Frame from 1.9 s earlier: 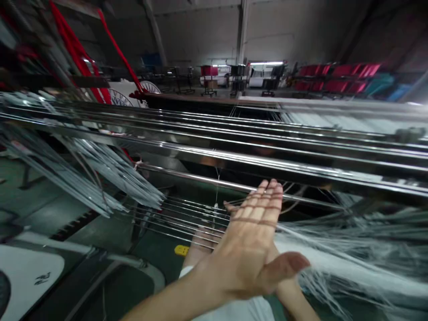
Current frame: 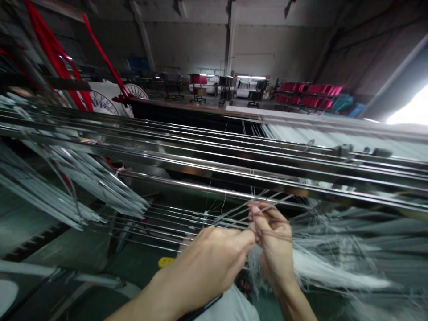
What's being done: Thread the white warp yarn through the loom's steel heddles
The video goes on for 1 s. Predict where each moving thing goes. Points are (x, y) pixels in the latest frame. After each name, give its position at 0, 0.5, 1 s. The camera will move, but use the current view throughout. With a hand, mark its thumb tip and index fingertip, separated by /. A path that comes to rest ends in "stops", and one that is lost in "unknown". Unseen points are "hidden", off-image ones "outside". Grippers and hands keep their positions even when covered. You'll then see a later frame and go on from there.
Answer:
thin threading hook: (224, 214) (213, 211) (204, 208)
left hand: (248, 254)/(247, 264) (252, 258)/(253, 269) (216, 203)/(220, 208)
right hand: (251, 212)/(251, 210) (255, 214)/(253, 212) (265, 222)/(262, 218)

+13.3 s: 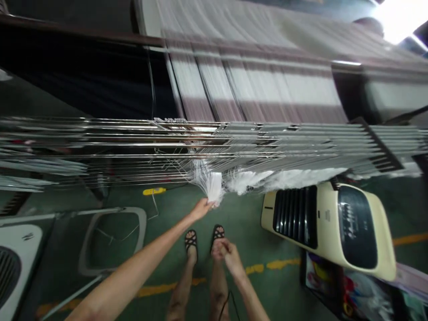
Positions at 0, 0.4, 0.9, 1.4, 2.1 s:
bundle of white warp yarn: (213, 186) (207, 198) (217, 208) (217, 209) (212, 212)
left hand: (217, 201)/(215, 205) (214, 222)/(217, 220) (231, 236)/(224, 239) unknown
right hand: (218, 242)/(216, 242) (227, 252)/(231, 241) (240, 235)/(235, 227) (233, 243)/(228, 230) (230, 239)/(229, 228)

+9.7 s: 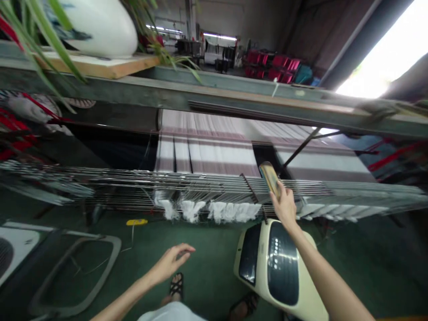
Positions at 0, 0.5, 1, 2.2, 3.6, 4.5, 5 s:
bundle of white warp yarn: (169, 210) (168, 209) hidden (142, 219) (143, 221) (132, 223) (120, 229)
wooden brush with blue bristles: (270, 179) (267, 187) stops
bunch of threaded steel heddles: hidden (162, 186) (162, 186) (162, 186) (162, 186) (167, 185) (153, 188)
left hand: (191, 253)/(194, 250) (169, 216)/(165, 210) unknown
right hand: (273, 194)/(278, 184) (225, 219)/(226, 212) (193, 241)/(191, 243) (157, 231)/(158, 231) (181, 203)/(180, 204) (175, 195)/(176, 191) (175, 210)/(172, 208)

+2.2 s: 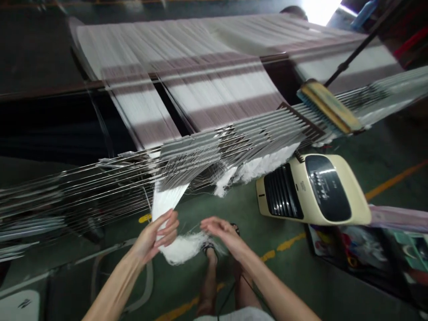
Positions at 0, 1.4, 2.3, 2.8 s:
bundle of white warp yarn: (167, 218) (168, 219) (156, 229) (144, 243)
bunch of threaded steel heddles: (184, 162) (184, 162) (177, 162) (153, 174)
left hand: (178, 210)/(172, 226) (176, 214)/(175, 222) (161, 216)/(152, 236) (144, 233)/(143, 257)
right hand: (206, 227)/(203, 224) (208, 178)/(205, 179) (196, 171)/(191, 165) (202, 189)/(195, 189)

